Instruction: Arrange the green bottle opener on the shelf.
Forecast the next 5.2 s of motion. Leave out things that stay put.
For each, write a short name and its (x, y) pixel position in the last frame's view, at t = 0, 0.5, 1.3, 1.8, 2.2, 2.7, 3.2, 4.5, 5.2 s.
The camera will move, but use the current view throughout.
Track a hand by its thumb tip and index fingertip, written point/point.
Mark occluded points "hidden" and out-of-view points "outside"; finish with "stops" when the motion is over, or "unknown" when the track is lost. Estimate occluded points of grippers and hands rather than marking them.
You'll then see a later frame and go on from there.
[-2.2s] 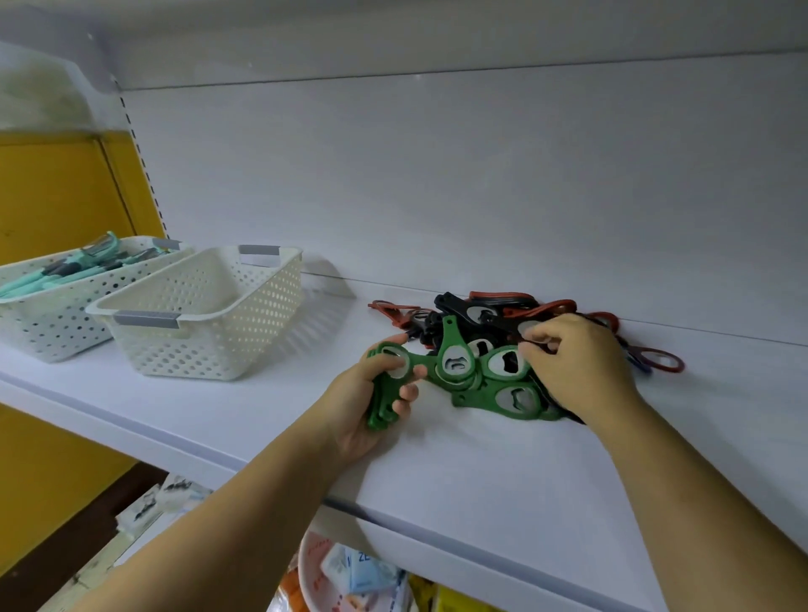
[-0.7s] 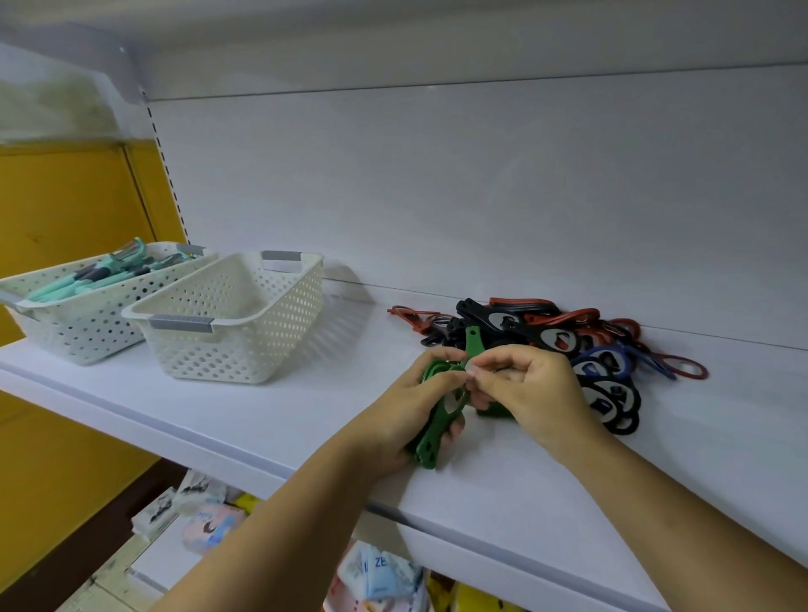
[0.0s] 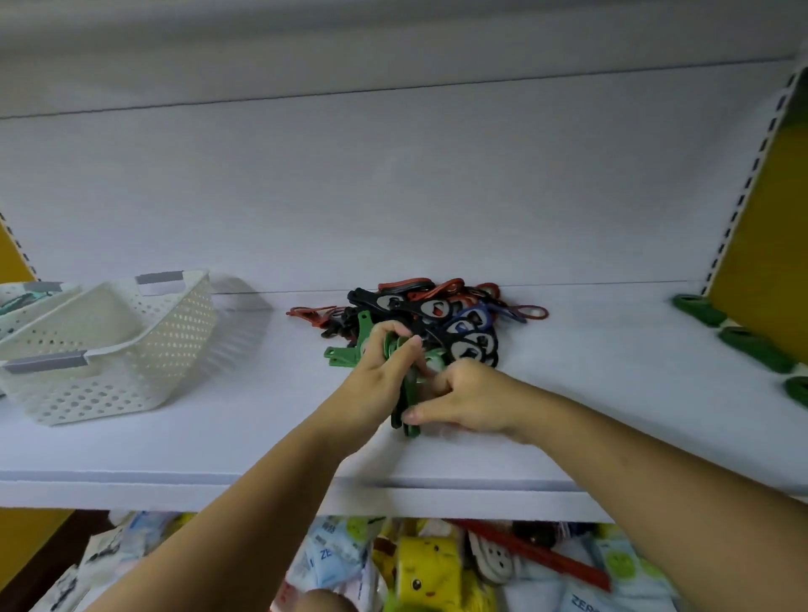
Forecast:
stack of green bottle openers: (407, 389) (579, 388) (631, 404) (629, 381) (619, 352) (605, 331) (642, 301) (622, 297) (622, 297)
left hand: (414, 335)/(416, 337) (595, 385)/(576, 353) (616, 429)/(618, 376) (609, 376)/(613, 336) (607, 359)/(627, 327) (592, 344)/(586, 304) (595, 360)/(606, 359) (585, 366)/(587, 371) (328, 352)/(327, 379)
right hand: (400, 414)/(428, 421) (533, 439)/(546, 435) (581, 457)/(598, 459) (583, 415)/(594, 428) (585, 395)/(594, 408) (589, 385)/(609, 395) (641, 326)/(660, 318) (586, 359)/(587, 373) (376, 332)/(398, 338)

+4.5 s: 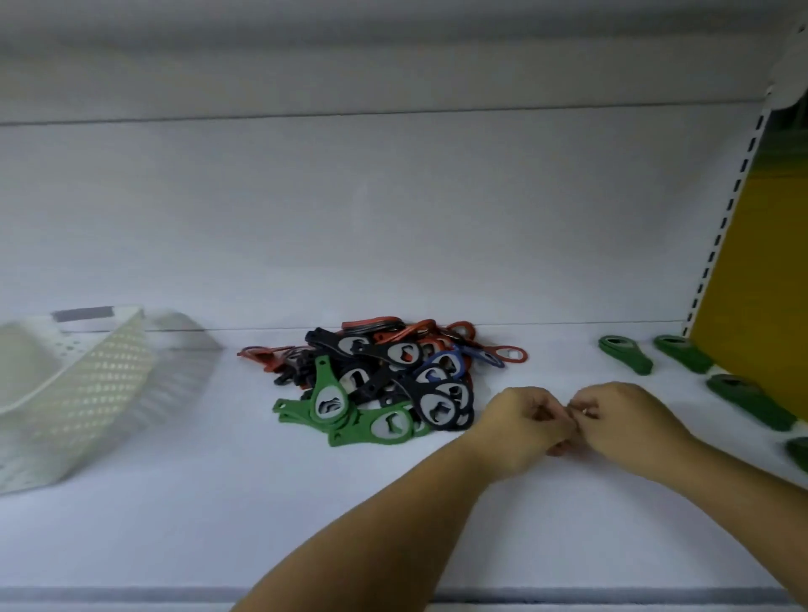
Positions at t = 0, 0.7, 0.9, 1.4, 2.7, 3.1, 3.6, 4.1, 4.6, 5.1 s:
stack of green bottle openers: (312, 411) (307, 412) (306, 413) (277, 416) (243, 408) (271, 419) (267, 410) (267, 409) (262, 413) (257, 406)
left hand: (567, 426)/(570, 433) (268, 410)/(266, 443) (271, 409)/(273, 440) (221, 383)/(251, 400) (240, 414)/(254, 387) (290, 421)/(295, 403) (268, 411)/(279, 400) (261, 410)/(279, 398) (252, 393)/(274, 413) (260, 408)/(273, 399)
right hand: (567, 413)/(569, 430) (329, 383)/(356, 389) (324, 387)/(346, 395) (291, 394)/(287, 405) (342, 353)/(342, 359) (304, 390)/(294, 386) (349, 435)/(353, 417) (345, 360)/(351, 355) (278, 429)/(265, 416) (353, 381)/(347, 378)

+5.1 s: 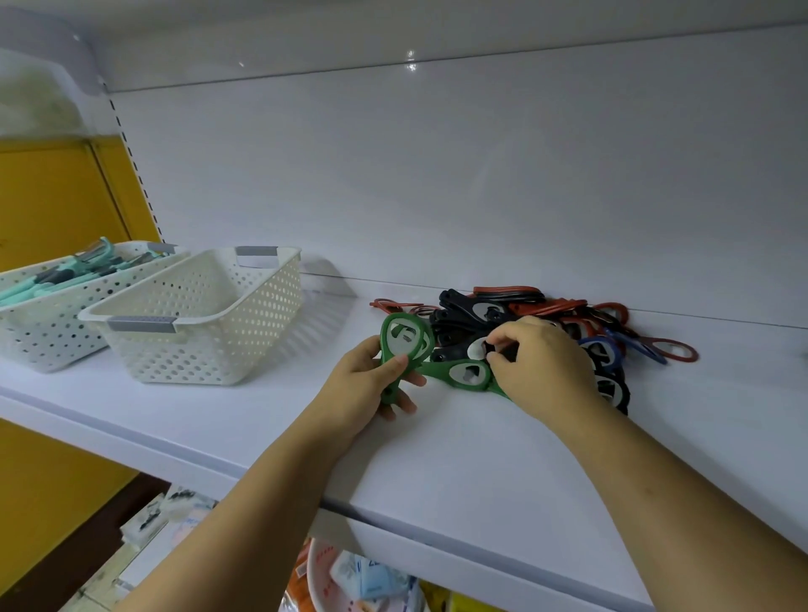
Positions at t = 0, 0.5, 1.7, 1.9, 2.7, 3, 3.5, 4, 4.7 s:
stack of green bottle openers: (401, 352) (400, 352) (419, 376) (421, 400) (427, 341) (421, 331) (432, 339) (444, 336) (543, 365)
left hand: (403, 355)/(416, 349) (402, 358)/(415, 337) (441, 396)/(433, 404) (455, 417)/(469, 399) (440, 295)/(446, 305) (435, 302)/(430, 301) (435, 292)/(437, 303) (441, 283)/(459, 290) (579, 346)/(575, 327)
right hand: (492, 347)/(485, 342) (456, 374)/(459, 368) (411, 359)/(401, 341) (411, 363)/(401, 363) (466, 383)/(481, 387) (457, 376)/(468, 375) (507, 307)/(511, 308) (447, 354)/(448, 326) (532, 431)/(526, 410)

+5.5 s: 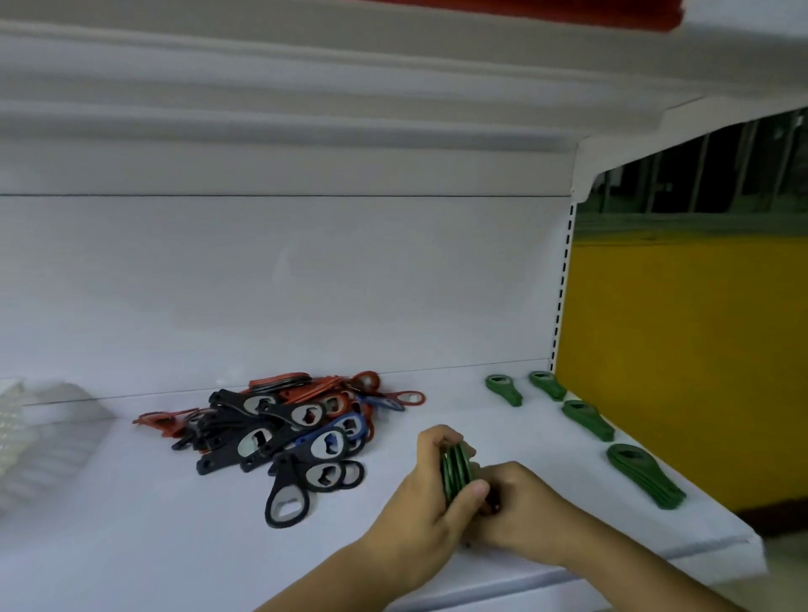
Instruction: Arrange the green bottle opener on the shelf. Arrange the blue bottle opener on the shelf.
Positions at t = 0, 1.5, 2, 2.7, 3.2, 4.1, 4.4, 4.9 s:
stack of green bottle openers: (457, 477) (470, 479) (466, 455) (544, 421) stops
stack of blue bottle openers: (384, 401) (384, 401) (384, 401) (384, 401) (384, 401) (374, 408) (371, 411) (413, 395)
bunch of black bottle openers: (300, 480) (300, 480) (300, 480) (300, 480) (300, 480) (336, 473) (234, 485) (171, 488)
left hand: (486, 482)/(472, 442) (483, 465)/(489, 432) (463, 437)/(461, 392) (478, 470)/(477, 448) (479, 466)/(480, 451) (360, 477)/(354, 429) (273, 491)/(279, 457) (232, 476)/(222, 451)
right hand: (453, 519)/(470, 525) (459, 512)/(477, 511) (459, 483)/(479, 493) (543, 441)/(560, 419) (515, 393)/(557, 394) (350, 408)/(360, 383) (353, 411)/(362, 402) (427, 366)/(422, 389)

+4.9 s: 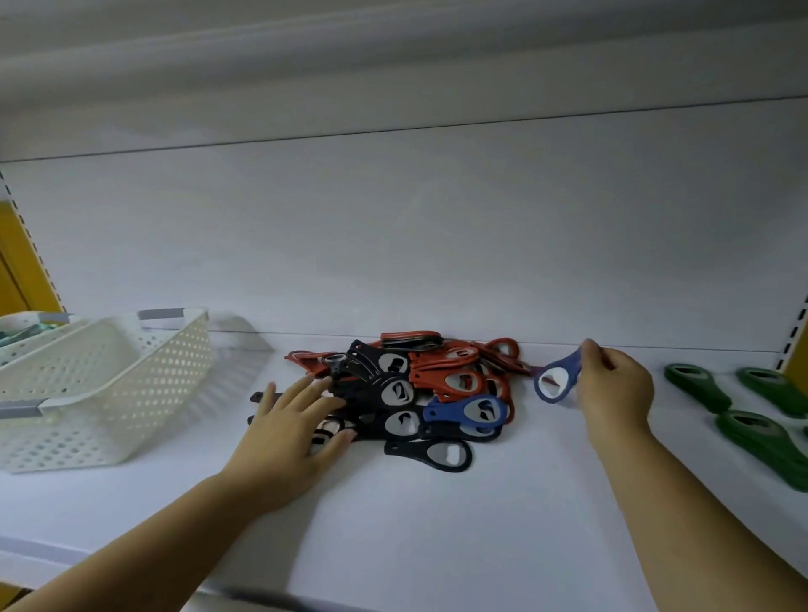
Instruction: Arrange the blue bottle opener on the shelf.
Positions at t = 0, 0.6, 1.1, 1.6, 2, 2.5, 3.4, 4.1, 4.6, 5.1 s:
stack of blue bottle openers: (563, 375) (432, 352) (390, 367) (398, 374) (429, 410) (434, 398) (430, 416) (423, 400) (417, 399) (457, 419)
bunch of black bottle openers: (309, 429) (287, 428) stops
left hand: (362, 433)/(354, 402) (440, 336)/(455, 328) (394, 343)/(412, 351) (405, 344)/(431, 346) (450, 397)/(464, 393) (447, 389)/(466, 382) (442, 353)/(484, 411) (440, 374)/(461, 356) (438, 357)/(457, 366) (465, 370)/(500, 405)
right hand: (589, 343)/(577, 370) (462, 375)/(457, 375) (479, 388)/(521, 415) (516, 353)/(510, 358) (474, 371)/(464, 365) (479, 413)/(487, 414) (472, 366)/(466, 361) (479, 420)/(531, 426) (533, 396)/(528, 405) (496, 359)/(488, 363)

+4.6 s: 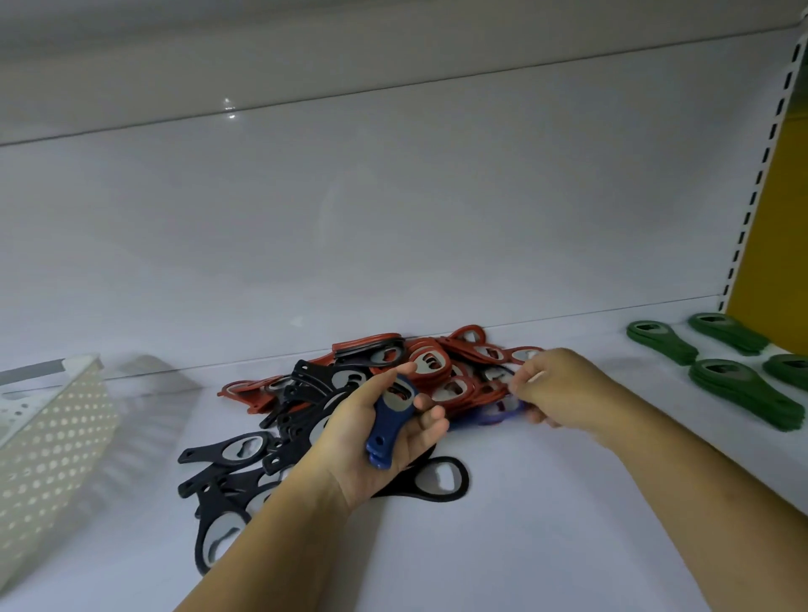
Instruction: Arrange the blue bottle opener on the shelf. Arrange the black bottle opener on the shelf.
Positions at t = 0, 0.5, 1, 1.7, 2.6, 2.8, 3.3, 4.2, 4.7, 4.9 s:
stack of blue bottle openers: (391, 420) (443, 434) (418, 422) (690, 525) (786, 611) outside outside outside outside hidden
left hand: (408, 366)/(431, 371) (443, 375)/(490, 409) (445, 370)/(445, 372) (717, 475)/(685, 428) (765, 596)/(777, 498) (777, 571)/(790, 480) (691, 518)/(670, 456) (633, 483)/(649, 475) (331, 499)/(350, 510) (334, 502)/(351, 514)
right hand: (514, 386)/(512, 398) (473, 355)/(468, 362) (480, 340)/(486, 367) (617, 567)/outside outside outside outside (643, 436)/(728, 469) (424, 379)/(455, 412) (456, 382)/(476, 410)

